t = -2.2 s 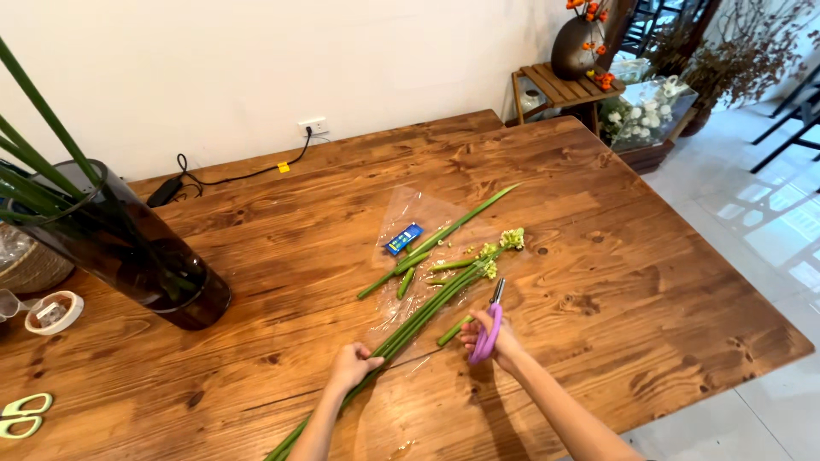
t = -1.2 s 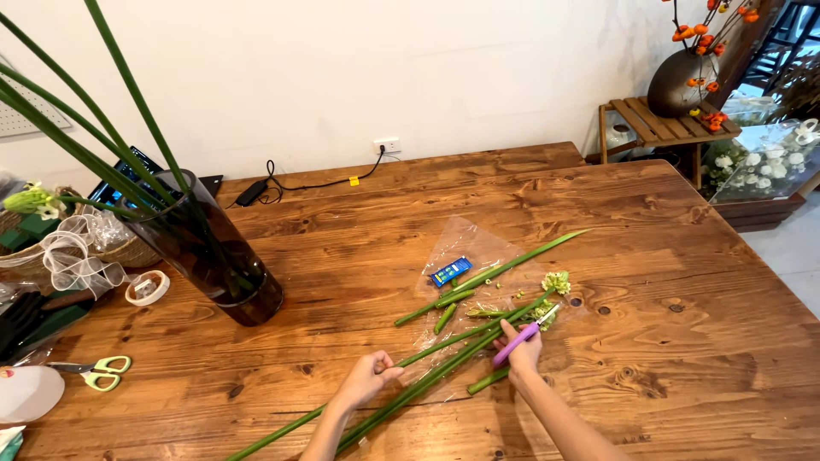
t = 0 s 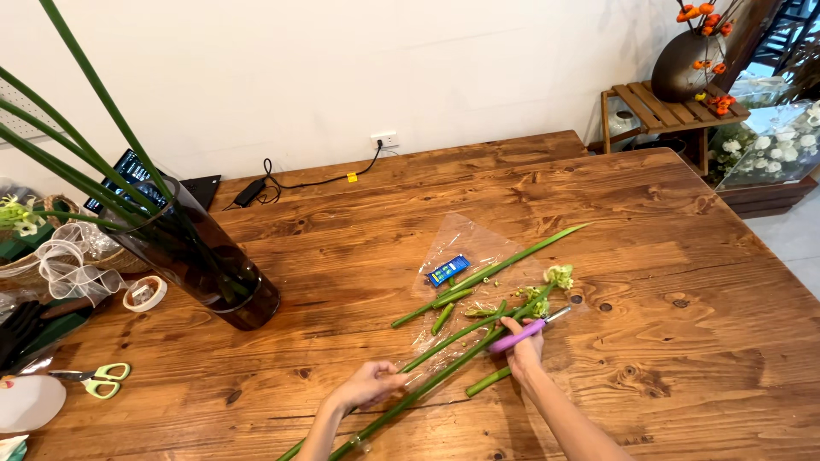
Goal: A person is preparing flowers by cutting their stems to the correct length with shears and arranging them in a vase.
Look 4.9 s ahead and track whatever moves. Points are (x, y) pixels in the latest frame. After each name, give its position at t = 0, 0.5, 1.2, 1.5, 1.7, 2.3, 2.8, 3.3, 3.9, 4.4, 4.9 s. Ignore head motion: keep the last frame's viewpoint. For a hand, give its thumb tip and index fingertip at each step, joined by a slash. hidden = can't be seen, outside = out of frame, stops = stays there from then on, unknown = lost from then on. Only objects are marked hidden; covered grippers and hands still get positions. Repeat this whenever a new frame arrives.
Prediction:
purple-handled shears: (528, 330) (532, 324) (535, 326) (532, 323) (532, 324) (533, 327) (535, 332) (538, 334) (535, 338) (486, 277) (533, 209)
long green flower stem with bud head: (397, 374) (400, 373) (424, 357) (424, 354) (425, 357) (427, 358) (435, 352) (436, 344) (414, 328) (397, 346) (370, 311)
left hand: (404, 376)/(398, 389) (407, 372)/(400, 379) (486, 323)/(479, 328) (487, 321)/(479, 329) (482, 319)/(479, 333) (485, 314)/(485, 329) (493, 314)/(487, 320) (489, 317)/(492, 318) (449, 303)/(449, 291) (462, 290)/(454, 278) (335, 358)/(298, 370)
right hand: (503, 320)/(521, 318) (503, 318)/(526, 314) (501, 315)/(528, 314) (497, 315)/(527, 310) (496, 318)/(527, 311) (503, 324)/(525, 315) (503, 324)/(531, 319) (507, 329)/(534, 324) (520, 329)/(528, 326) (457, 268)/(472, 267) (503, 201)/(521, 198)

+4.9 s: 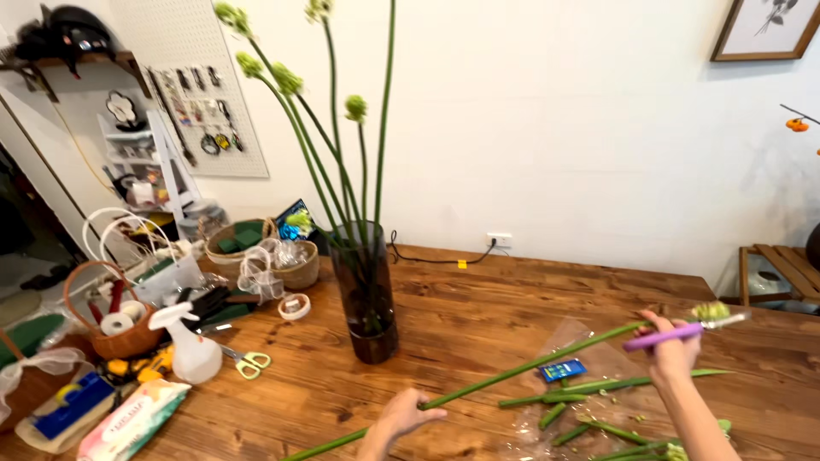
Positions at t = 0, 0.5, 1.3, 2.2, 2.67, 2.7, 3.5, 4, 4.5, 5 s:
purple-handled shears: (679, 333) (554, 394) outside outside outside outside (593, 389) (499, 368) (412, 348) (417, 349)
long green flower stem with bud head: (493, 380) (505, 384) (567, 312) (600, 221) (597, 205) (599, 205) (606, 250) (502, 251) (385, 227) (351, 229)
left hand: (449, 415)/(417, 412) (503, 397)/(496, 403) (556, 344)/(544, 332) (600, 346)/(598, 349) (597, 353)/(596, 353) (597, 354)/(596, 354) (536, 409)/(533, 400) (473, 317)/(497, 285) (403, 270)/(388, 252) (359, 259)/(356, 236)
right hand: (646, 316)/(666, 319) (527, 379)/(543, 375) outside (611, 452)/(546, 459) (589, 441)/(548, 458) (585, 441)/(548, 459) (558, 375)/(573, 371) (475, 354)/(484, 352) (387, 349)/(400, 338) (391, 344)/(403, 333)

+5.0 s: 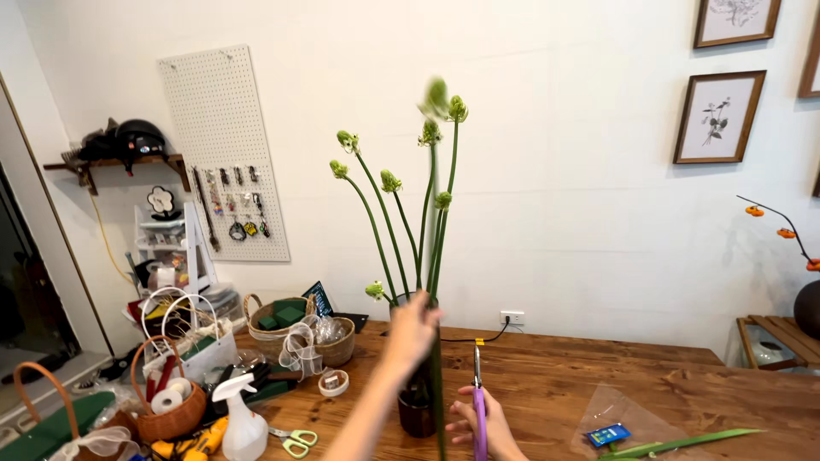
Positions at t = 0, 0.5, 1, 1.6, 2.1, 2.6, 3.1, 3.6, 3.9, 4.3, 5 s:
purple-handled shears: (479, 405) (505, 394) (484, 363) (483, 347) (481, 344) (474, 343) (482, 347) (489, 348) (492, 351) (490, 352) (500, 356)
long green flower stem with bud head: (433, 288) (243, 210) (251, 160) (299, 166) (322, 174) (351, 197) (383, 208) (412, 213) (415, 222) (417, 236) (433, 223)
left hand: (442, 312)/(435, 294) (261, 211)/(259, 212) (241, 143)/(241, 148) (279, 145)/(281, 154) (310, 155)/(312, 161) (346, 186)/(345, 191) (383, 205)/(385, 207) (415, 216)/(415, 212) (419, 227)/(420, 224) (420, 242)/(429, 242) (435, 239)/(442, 247)
right hand: (456, 400)/(463, 390) (482, 388)/(486, 380) (465, 358)/(470, 353) (462, 342)/(467, 338) (461, 336)/(467, 333) (454, 338)/(460, 335) (460, 337)/(470, 336) (467, 339)/(477, 337) (469, 341)/(480, 340) (469, 342)/(478, 341) (479, 344)/(488, 344)

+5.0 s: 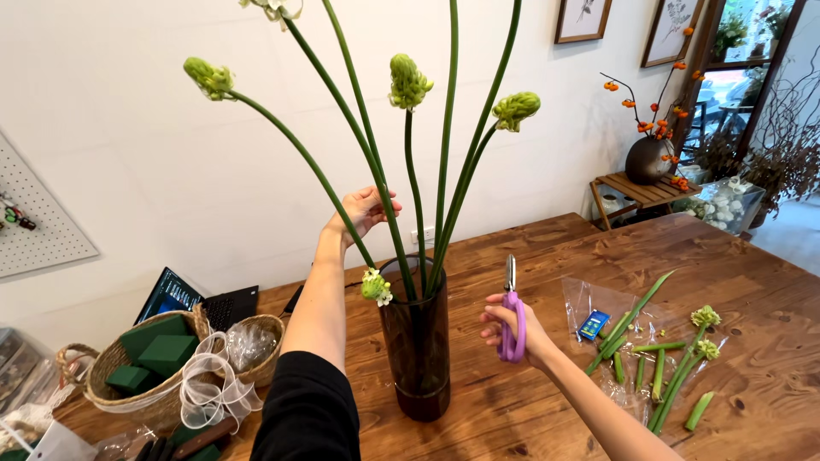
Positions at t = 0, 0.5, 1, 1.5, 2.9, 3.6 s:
purple-handled shears: (512, 311) (512, 310) (516, 311) (513, 310) (492, 290) (464, 266)
long green flower stem with bud head: (377, 160) (385, 170) (418, 171) (421, 174) (396, 183) (404, 178)
left hand: (387, 184)/(396, 192) (395, 183)/(402, 194) (421, 186)/(427, 196) (430, 226)/(440, 232) (424, 257)/(426, 249) (357, 254)/(356, 254)
right hand: (486, 306)/(487, 299) (486, 305)/(487, 299) (492, 307)/(492, 301) (489, 304)/(491, 298) (461, 283)/(472, 270) (438, 261)/(455, 259)

